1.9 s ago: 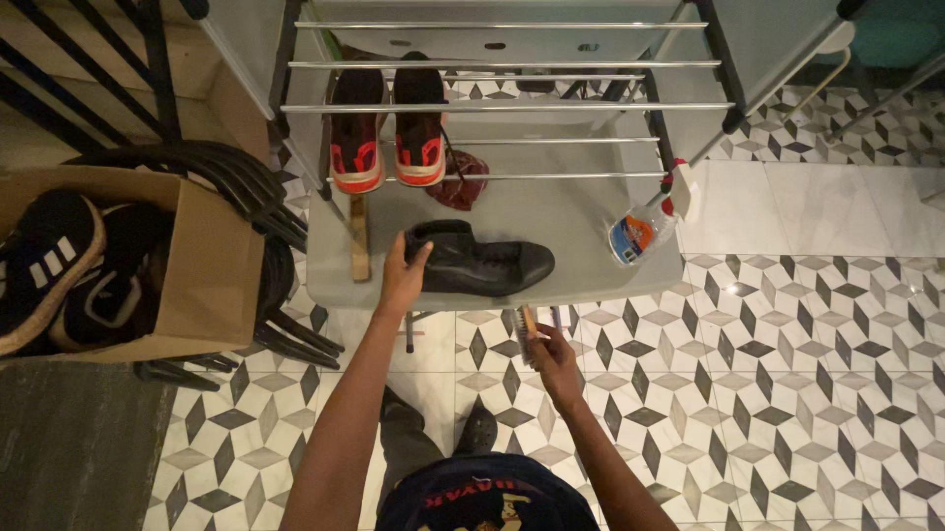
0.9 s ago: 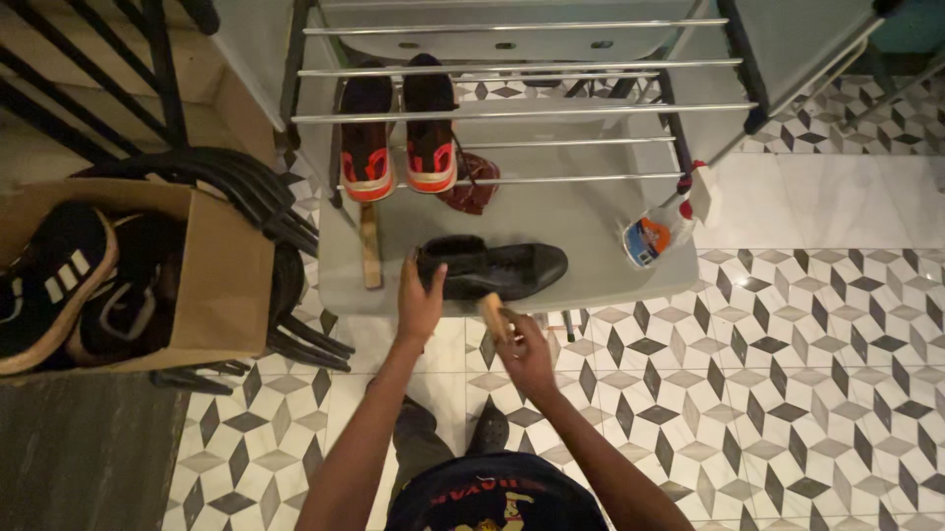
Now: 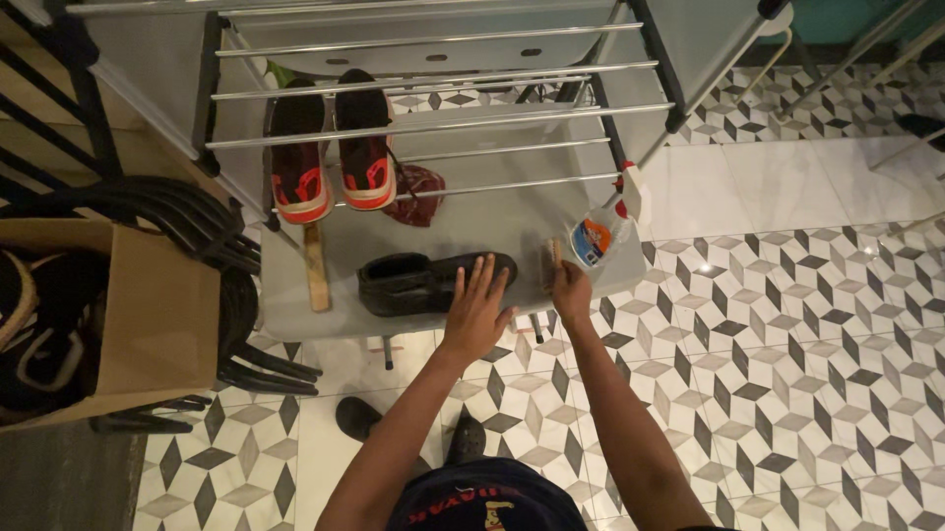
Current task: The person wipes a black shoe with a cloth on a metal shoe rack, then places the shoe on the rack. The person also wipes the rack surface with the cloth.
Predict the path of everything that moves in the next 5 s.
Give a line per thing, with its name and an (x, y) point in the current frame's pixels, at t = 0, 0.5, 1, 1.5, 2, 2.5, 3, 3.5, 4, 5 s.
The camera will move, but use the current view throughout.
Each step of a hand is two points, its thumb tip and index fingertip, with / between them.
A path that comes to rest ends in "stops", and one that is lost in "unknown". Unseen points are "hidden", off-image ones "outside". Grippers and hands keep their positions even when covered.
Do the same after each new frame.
dark red striped cloth: (415, 195) (415, 195) (415, 195) (415, 195) (439, 200) (484, 223) (477, 228) (493, 255) (481, 319) (485, 356)
left hand: (515, 309)/(504, 269) (507, 312)/(494, 275) (501, 313)/(489, 273) (484, 319)/(470, 275) (476, 328)/(463, 287) (480, 333)/(464, 292) (482, 360)/(468, 321) (488, 328)/(466, 283) (469, 290)/(472, 283) (514, 415)/(513, 376)
right hand: (561, 269)/(561, 264) (560, 268)/(563, 262) (558, 273)/(562, 258) (475, 242)/(467, 221) (456, 245)/(450, 218) (506, 263)/(512, 258) (492, 255)/(498, 238) (525, 269)/(522, 259) (512, 313)/(510, 275) (532, 342)/(500, 324)

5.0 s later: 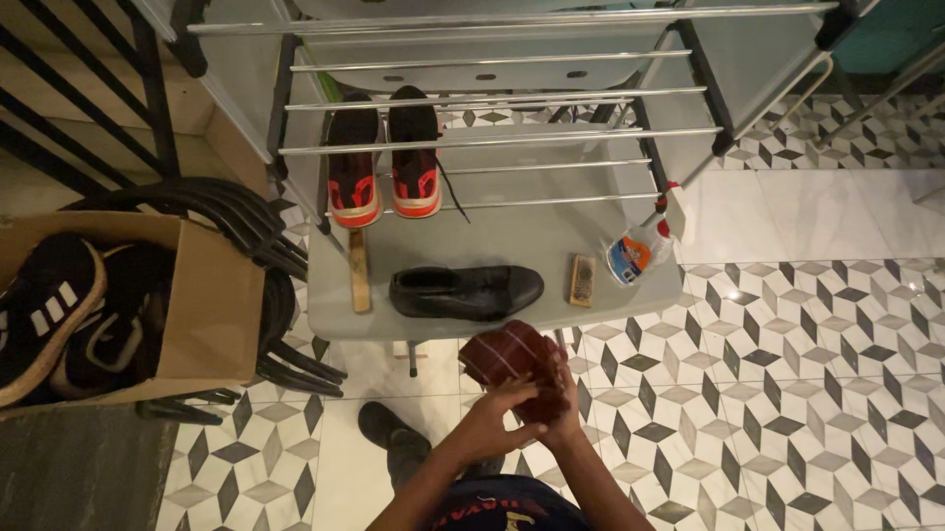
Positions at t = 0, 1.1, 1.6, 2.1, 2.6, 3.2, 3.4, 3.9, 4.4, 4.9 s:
black leather shoe: (465, 292) (456, 283) (455, 287) (470, 277) (473, 271) (478, 283) (480, 277) stops
dark red striped cloth: (514, 369) (480, 296) (481, 293) (473, 304) (488, 302) (504, 292) (475, 312) (496, 313) (494, 318) (487, 309)
left hand: (538, 430)/(539, 391) (416, 267)/(395, 282) (412, 274)/(407, 282) (425, 292)/(425, 294) (429, 307)/(439, 307) (446, 310)/(444, 309) stops
right hand: (560, 358)/(527, 339) (465, 308)/(495, 280) (470, 326)/(474, 291) (463, 338)/(480, 294) (475, 339)/(477, 301) (493, 314)/(506, 281) (472, 349)/(478, 310) (490, 352)/(491, 315) (484, 349)/(492, 318) (482, 356)/(484, 320)

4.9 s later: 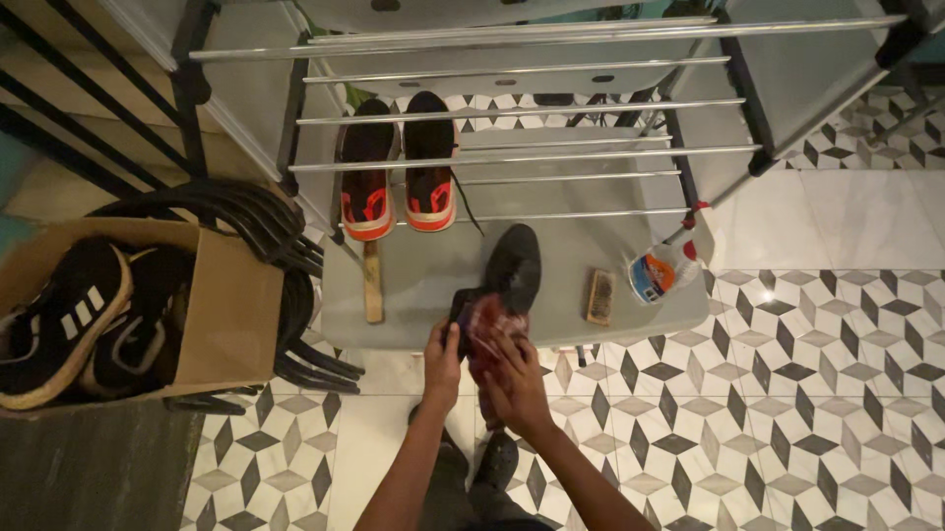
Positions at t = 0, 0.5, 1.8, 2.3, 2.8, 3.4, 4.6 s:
black leather shoe: (499, 286) (493, 302) (492, 297) (498, 290) (487, 284) (485, 285) (487, 303)
dark red striped cloth: (495, 330) (527, 286) (518, 292) (483, 321) (443, 302) (449, 307) (483, 347)
left hand: (452, 326)/(456, 319) (456, 330)/(459, 324) (443, 320)/(451, 314) (439, 320)/(449, 315) (415, 308)/(428, 303) (415, 310)/(426, 301) (435, 318)/(444, 310)
right hand: (490, 376)/(493, 339) (513, 310)/(525, 284) (502, 314)/(514, 286) (459, 349)/(468, 318) (428, 357)/(423, 323) (449, 358)/(442, 330) (481, 351)/(498, 327)

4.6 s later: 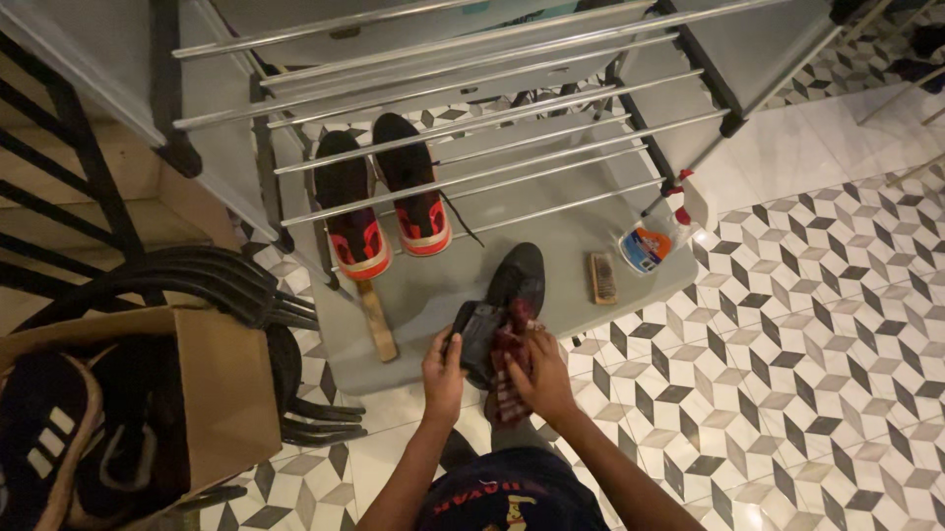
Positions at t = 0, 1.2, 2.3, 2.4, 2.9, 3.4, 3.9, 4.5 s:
black leather shoe: (499, 310) (499, 309) (491, 298) (492, 297) (490, 302) (490, 297) (486, 299) (480, 297)
dark red striped cloth: (511, 354) (516, 346) (526, 280) (526, 283) (524, 290) (503, 326) (517, 274) (515, 277)
left hand: (454, 338)/(456, 328) (470, 339)/(463, 327) (489, 340)/(430, 305) (491, 340)/(459, 299) (476, 337)/(468, 301) (487, 376)/(477, 306) (486, 364)/(474, 308) (484, 362)/(471, 309)
right hand: (510, 359)/(519, 330) (509, 366)/(519, 333) (509, 300)/(520, 269) (509, 306)/(519, 274) (506, 307)/(514, 276) (495, 338)/(503, 312) (508, 280)/(515, 252) (506, 281)/(508, 259)

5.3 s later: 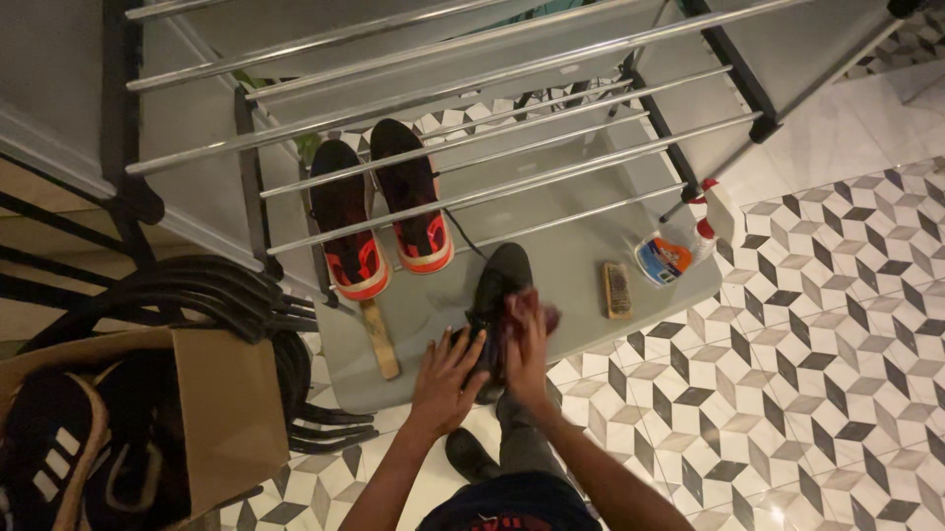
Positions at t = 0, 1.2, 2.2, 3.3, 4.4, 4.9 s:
dark red striped cloth: (527, 317) (532, 297) (505, 380) (492, 376) (511, 380) (511, 364)
left hand: (487, 376)/(480, 333) (477, 366)/(482, 332) (474, 366)/(478, 331) (453, 362)/(454, 328) (486, 368)/(465, 330) (487, 367)/(467, 329)
right hand: (510, 332)/(512, 304) (516, 305)/(521, 278) (498, 396)/(496, 369) (498, 405)/(482, 381) (505, 384)/(506, 354) (505, 370)/(510, 335)

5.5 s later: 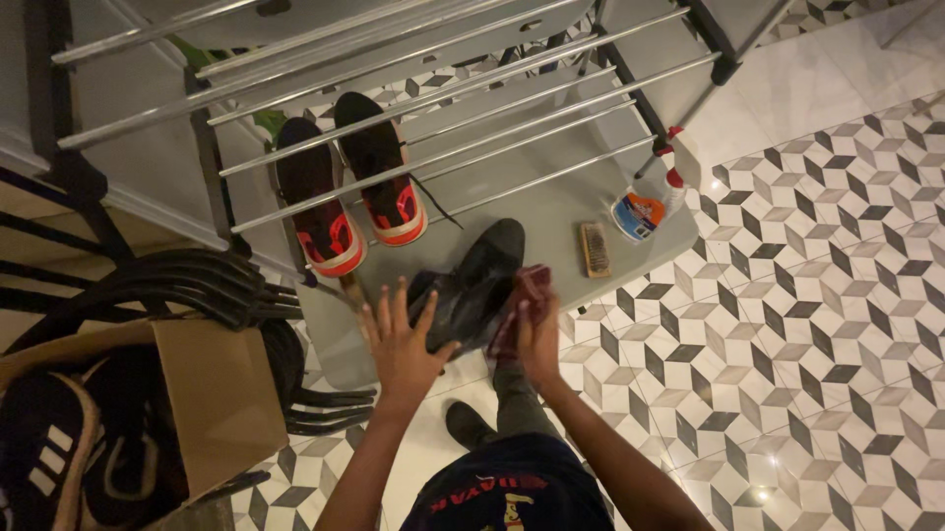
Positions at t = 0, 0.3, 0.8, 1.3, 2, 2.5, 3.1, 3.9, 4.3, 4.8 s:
dark red striped cloth: (523, 304) (467, 332) (501, 296) (520, 294) (453, 332) (429, 332) (435, 326) (478, 316) (455, 319) (446, 321)
left hand: (455, 346)/(433, 291) (438, 333)/(395, 278) (431, 324)/(369, 273) (423, 323)/(373, 262) (423, 313)/(381, 259) (396, 297)/(378, 261) (396, 292)/(379, 261) (398, 296)/(378, 265) (403, 293)/(383, 262) (403, 289)/(387, 259)
right hand: (524, 305)/(539, 285) (468, 356)/(463, 335) (497, 330)/(490, 305) (512, 322)/(509, 294) (450, 363)/(439, 346) (437, 362)/(422, 345) (441, 352)/(429, 332) (483, 342)/(472, 322) (451, 343)/(444, 319) (436, 357)/(434, 332)

